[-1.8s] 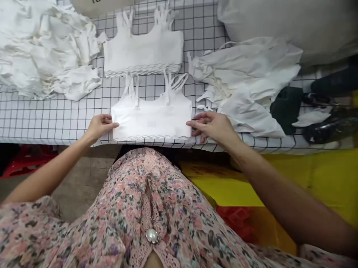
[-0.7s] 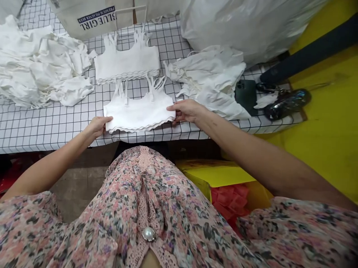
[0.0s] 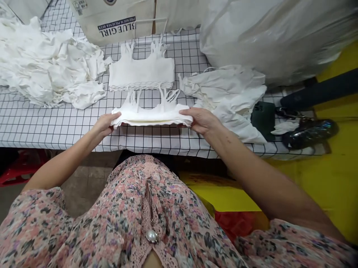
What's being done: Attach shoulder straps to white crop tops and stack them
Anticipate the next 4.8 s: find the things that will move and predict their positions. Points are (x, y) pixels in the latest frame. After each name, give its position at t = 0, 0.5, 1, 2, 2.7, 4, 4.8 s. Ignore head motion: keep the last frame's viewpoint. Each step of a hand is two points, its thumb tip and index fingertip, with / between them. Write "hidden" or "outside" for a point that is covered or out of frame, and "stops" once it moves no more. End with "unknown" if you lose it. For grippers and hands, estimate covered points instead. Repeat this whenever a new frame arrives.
small stack of white crop tops: (152, 115) (154, 53) (144, 11) (140, 62) (140, 68) stops
white crop top with thin straps: hidden (193, 17) (102, 39) (222, 81) (222, 81) hidden (98, 37)
right hand: (176, 116)/(178, 113) (192, 55)/(191, 52) unknown

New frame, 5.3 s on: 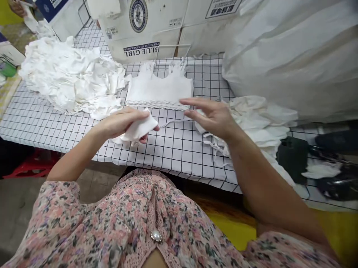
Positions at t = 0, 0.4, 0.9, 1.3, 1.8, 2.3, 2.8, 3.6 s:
white crop top with thin straps: (138, 129) (163, 124) (157, 127) (161, 124) (157, 129) (178, 99) (188, 78) hidden
left hand: (157, 112)/(156, 130) (155, 125)/(149, 128) (159, 107)/(164, 117) (163, 116)/(166, 113) (156, 112)/(153, 116) (177, 89)/(176, 90) (160, 108)/(161, 91) outside
right hand: (183, 113)/(178, 105) (183, 112)/(179, 122) (179, 115)/(179, 118) (168, 126)/(166, 124) (173, 126)/(176, 114) (190, 67)/(195, 73) (233, 13)/(232, 14) unknown

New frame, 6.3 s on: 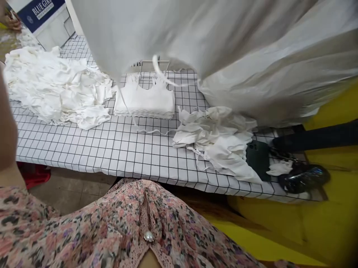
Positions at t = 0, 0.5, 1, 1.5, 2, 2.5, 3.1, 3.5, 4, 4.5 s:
white crop top with thin straps: hidden (161, 65) (143, 158) (145, 157) (146, 159) (143, 161) (142, 155) stops

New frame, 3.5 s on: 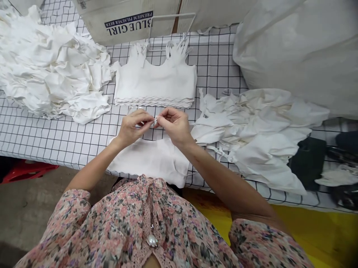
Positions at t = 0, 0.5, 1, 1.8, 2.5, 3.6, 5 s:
left hand: (154, 120)/(154, 122) (155, 116)/(152, 117) (156, 120)/(151, 120) (150, 117)/(150, 117) (150, 118)/(151, 121) (158, 120)/(153, 119) (163, 125)/(158, 123)
right hand: (155, 117)/(161, 121) (153, 116)/(158, 117) (152, 120)/(156, 124) (152, 113)/(155, 114) (152, 119)/(155, 121) (156, 121)/(160, 121) (160, 121)/(162, 125)

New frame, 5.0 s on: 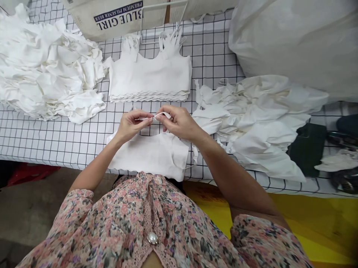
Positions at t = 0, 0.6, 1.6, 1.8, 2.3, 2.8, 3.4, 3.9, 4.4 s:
left hand: (157, 121)/(153, 119) (158, 116)/(155, 120) (141, 90)/(137, 85) (121, 140)/(123, 125) (129, 152)/(126, 135) (130, 152)/(125, 135) (119, 142)/(118, 133) (130, 150)/(131, 136) (118, 132)/(120, 128)
right hand: (155, 117)/(157, 120) (152, 119)/(157, 122) (134, 98)/(138, 93) (182, 118)/(177, 117) (188, 154)/(191, 140) (183, 113)/(168, 108) (183, 149)/(183, 140) (161, 157)/(161, 141) (164, 126)/(157, 122)

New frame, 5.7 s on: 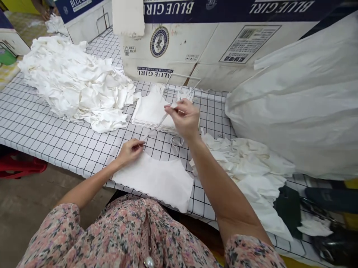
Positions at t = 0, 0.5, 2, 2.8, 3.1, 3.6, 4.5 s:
left hand: (144, 145)/(146, 143) (153, 135)/(149, 138) (147, 164)/(145, 164) (146, 166)/(145, 168) (146, 166)/(144, 167) (146, 165)/(143, 167) (139, 161)/(135, 161)
right hand: (165, 106)/(165, 111) (153, 130)/(147, 126) (150, 160)/(149, 165) (149, 163)/(150, 168) (147, 163)/(147, 165) (146, 161)/(146, 164) (143, 131)/(144, 134)

